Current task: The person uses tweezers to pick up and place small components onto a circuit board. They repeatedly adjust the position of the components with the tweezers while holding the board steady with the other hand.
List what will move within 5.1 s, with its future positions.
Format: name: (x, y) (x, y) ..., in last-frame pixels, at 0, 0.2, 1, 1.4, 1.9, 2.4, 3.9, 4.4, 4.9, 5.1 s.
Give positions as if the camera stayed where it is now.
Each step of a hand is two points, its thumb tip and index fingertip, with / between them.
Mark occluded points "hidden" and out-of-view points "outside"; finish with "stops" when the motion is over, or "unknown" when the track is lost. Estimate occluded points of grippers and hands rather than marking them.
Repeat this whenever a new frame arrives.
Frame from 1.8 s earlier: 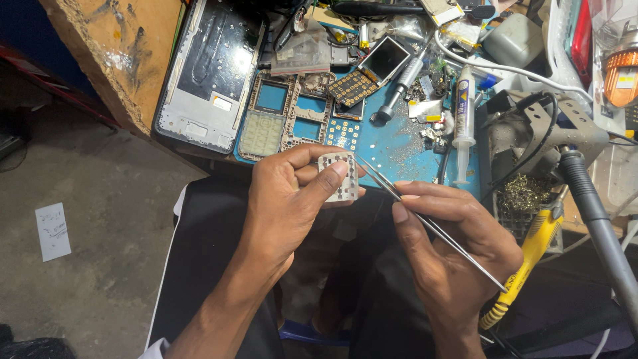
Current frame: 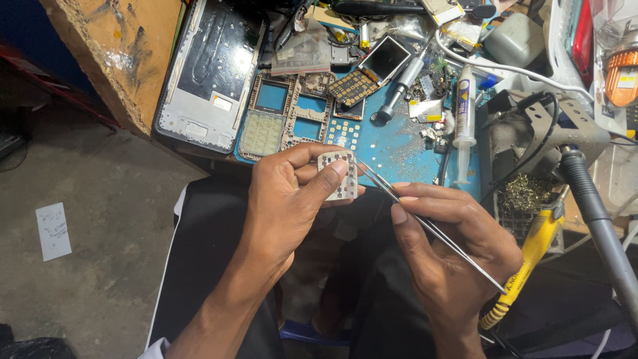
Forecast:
white keypad dome sheet: (338, 176) (338, 175) (339, 177) (340, 178) (347, 184) (374, 206) (374, 204) (378, 202) (358, 183) (340, 175)
metal tweezers: (429, 226) (432, 226) (447, 224) (439, 221) (448, 218) (432, 212) (426, 210) (432, 210) (439, 200) (448, 201)
left hand: (344, 162)/(350, 155) (344, 163)/(350, 155) (347, 165)/(352, 151) (349, 166)/(355, 152) (356, 172)/(362, 159) (384, 199)/(378, 157) (382, 198)/(379, 164) (388, 198)/(392, 173) (357, 174)/(368, 156) (339, 165)/(350, 146)

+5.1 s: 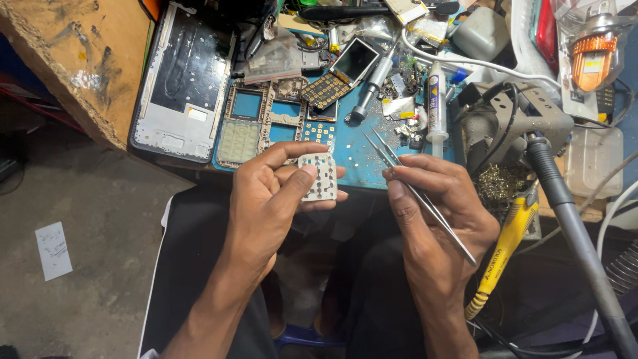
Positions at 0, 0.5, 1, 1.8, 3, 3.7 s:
white keypad dome sheet: (317, 177) (316, 177) (316, 177) (320, 161) stops
metal tweezers: (422, 197) (417, 201) (413, 196) (407, 196) stops
left hand: (314, 167)/(326, 148) (314, 166)/(321, 149) (315, 168)/(320, 150) (316, 151)/(317, 134) stops
right hand: (396, 184)/(399, 170) (391, 189)/(402, 170) (386, 185)/(395, 166) (381, 186)/(389, 169) (387, 184)/(392, 170) (381, 182)/(388, 169)

